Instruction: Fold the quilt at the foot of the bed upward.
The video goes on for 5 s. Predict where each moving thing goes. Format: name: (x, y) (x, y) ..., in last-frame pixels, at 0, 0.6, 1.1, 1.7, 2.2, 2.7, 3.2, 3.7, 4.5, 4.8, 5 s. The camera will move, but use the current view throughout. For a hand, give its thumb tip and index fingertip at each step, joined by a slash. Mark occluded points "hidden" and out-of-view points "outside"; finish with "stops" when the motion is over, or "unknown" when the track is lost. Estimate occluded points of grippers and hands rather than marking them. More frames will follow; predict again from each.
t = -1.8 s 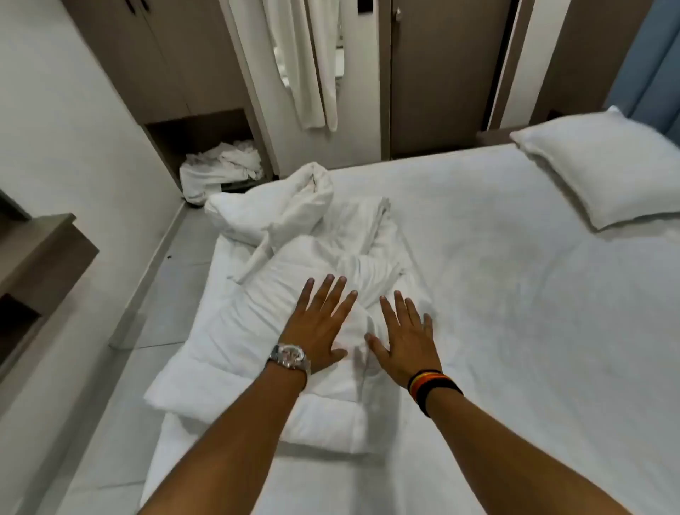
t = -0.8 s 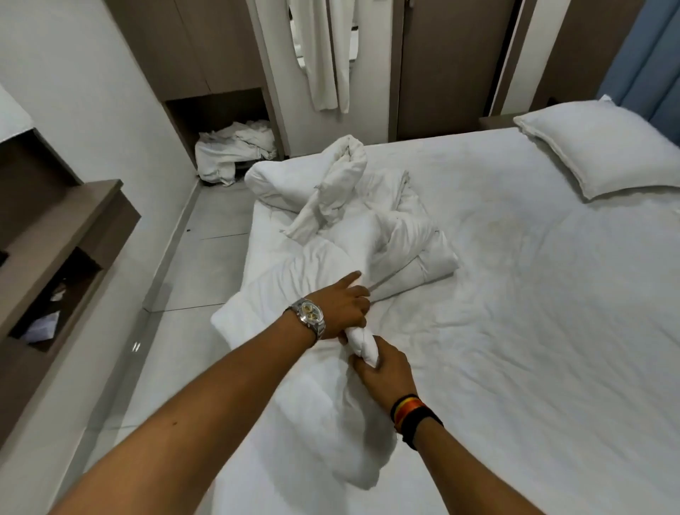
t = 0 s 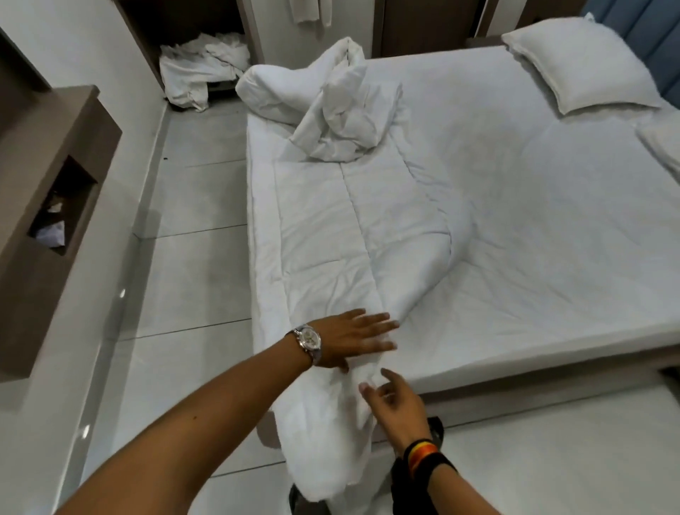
white quilt: (345, 234) (345, 234) (359, 210) (377, 231) (383, 227) (383, 223) (399, 217) (387, 217) (411, 246) (426, 252) (430, 253)
left hand: (343, 367)/(392, 339) (424, 297)/(403, 254) (416, 286)/(407, 258) (443, 329)/(418, 324) (483, 293)/(466, 269) (422, 256)/(417, 237) (448, 239)/(433, 226) (442, 238)/(417, 233) (490, 317)/(470, 299) (508, 307)/(484, 294) (514, 321)/(488, 312)
right hand: (360, 386)/(377, 372) (446, 243)/(470, 241) (443, 242)/(469, 223) (471, 253)/(486, 232) (463, 240)/(462, 230) (459, 224)/(450, 213) (483, 227)/(469, 214) (463, 231)/(455, 221) (515, 315)/(511, 308) (548, 321)/(529, 330) (559, 352)/(528, 347)

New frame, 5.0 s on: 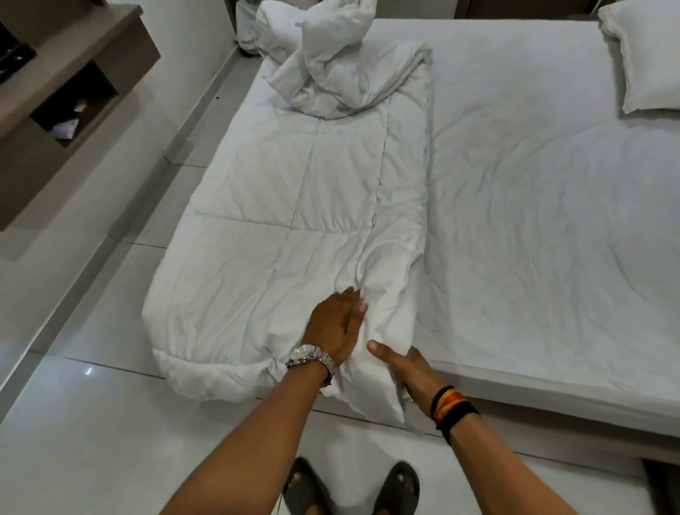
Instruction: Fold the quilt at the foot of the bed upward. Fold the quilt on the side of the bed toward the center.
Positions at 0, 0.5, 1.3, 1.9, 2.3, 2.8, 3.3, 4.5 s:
white quilt: (308, 207) (295, 238) (299, 253) (304, 274) (307, 277) (305, 234) (305, 234) (294, 184)
left hand: (361, 303)/(357, 292) (341, 341)/(346, 316) (320, 400)/(324, 368) (283, 380)/(271, 375) (272, 398)/(280, 395) (225, 390)/(199, 414) (166, 292)/(155, 293) (215, 158)/(216, 172)
right hand: (365, 344)/(368, 337) (425, 380)/(432, 411) (397, 428)/(410, 419) (326, 388)/(338, 385) (323, 407)/(325, 399) (285, 402)/(294, 414) (192, 278)/(230, 266) (214, 188)/(251, 196)

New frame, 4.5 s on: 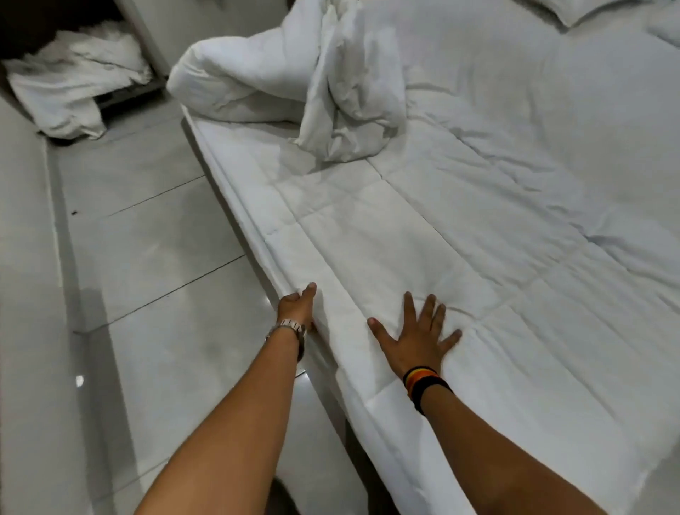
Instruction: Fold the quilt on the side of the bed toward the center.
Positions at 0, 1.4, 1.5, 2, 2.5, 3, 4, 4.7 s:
white quilt: (425, 244) (364, 154) (374, 144) (352, 136) (282, 69) (263, 28) (231, 17) (231, 17)
left hand: (317, 280)/(312, 297) (339, 196)/(342, 171) (357, 186)/(363, 160) (348, 181)/(367, 162) (268, 90)/(292, 34) outside (202, 26)/(225, 18) (177, 43)/(196, 41)
right hand: (372, 319)/(411, 293) (398, 157)/(430, 148) (416, 137)/(446, 130) (412, 121)/(436, 114) (281, 37)/(332, 47) outside (236, 14)/(264, 12) (228, 25)/(254, 27)

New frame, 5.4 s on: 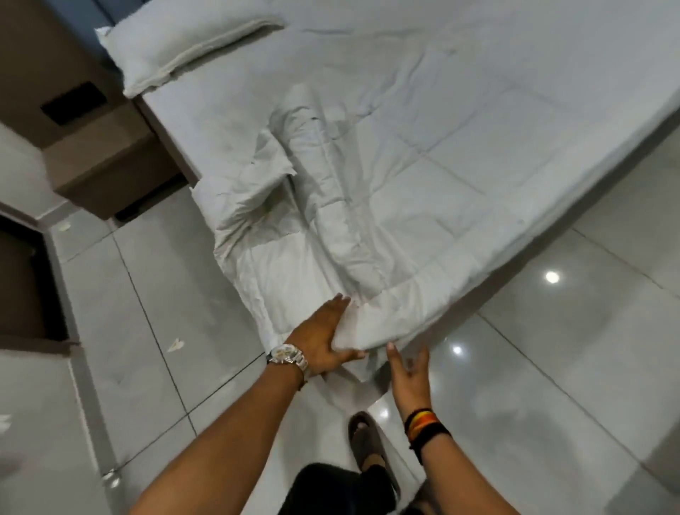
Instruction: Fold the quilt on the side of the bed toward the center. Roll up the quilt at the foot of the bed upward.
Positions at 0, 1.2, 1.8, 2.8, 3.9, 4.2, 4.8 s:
white quilt: (414, 191) (328, 225) (324, 207) (316, 235) (312, 266) (282, 262) (212, 187)
left hand: (363, 353)/(346, 296) (244, 242)/(236, 206) (242, 197)/(241, 176) (202, 286)/(198, 268) (228, 292)/(244, 298) (189, 286)/(206, 290) (107, 193)/(131, 192)
right hand: (386, 343)/(419, 335) (289, 357)/(342, 372) (255, 228)/(292, 223) (251, 342)/(275, 365) (286, 369)/(294, 366) (264, 387)/(273, 383) (192, 336)/(224, 360)

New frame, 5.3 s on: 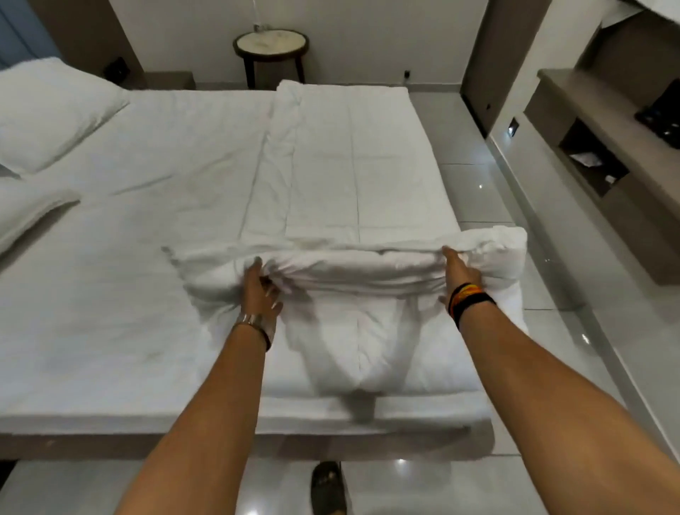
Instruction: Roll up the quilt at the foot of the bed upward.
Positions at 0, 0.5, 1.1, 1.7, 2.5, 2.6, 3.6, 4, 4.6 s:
white quilt: (351, 250) (346, 257) (353, 251) (370, 248) (350, 172) (349, 174) (351, 180) (347, 176) (371, 285)
left hand: (262, 255)/(276, 264) (301, 318)/(286, 301) (282, 380)/(238, 372) (290, 338)/(233, 336) (308, 181)/(292, 170) (307, 197)/(292, 188) (296, 202)/(262, 219) (284, 213)/(255, 218) (275, 352)/(234, 356)
right hand: (438, 240)/(453, 263) (382, 311)/(403, 292) (435, 377)/(484, 368) (436, 342)/(482, 326) (399, 181)/(415, 172) (393, 199)/(409, 189) (401, 216)/(441, 214) (414, 215)/(445, 204) (484, 370)/(528, 353)

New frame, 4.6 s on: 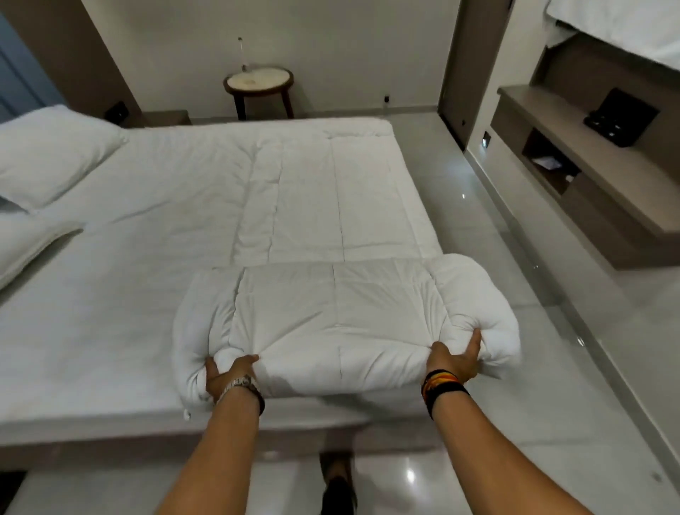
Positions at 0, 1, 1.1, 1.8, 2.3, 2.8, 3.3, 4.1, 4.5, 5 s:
white quilt: (340, 281) (335, 247) (335, 242) (332, 239) (336, 242) (330, 236) (329, 321) (327, 249) (327, 255) (329, 245)
left hand: (254, 344)/(219, 352) (252, 238)/(228, 231) (258, 238)/(240, 229) (270, 261)/(252, 255) (278, 284)/(223, 298) (276, 280)/(226, 290) (248, 380)/(169, 390) (259, 235)/(246, 222) (268, 240)/(250, 232) (257, 267)/(220, 268)
right hand: (438, 347)/(477, 330) (406, 232)/(424, 220) (393, 227)/(408, 215) (388, 266)/(416, 254) (391, 271)/(446, 273) (402, 271)/(427, 258) (440, 365)/(470, 347) (382, 214)/(400, 201) (381, 225)/(397, 217) (408, 265)/(449, 263)

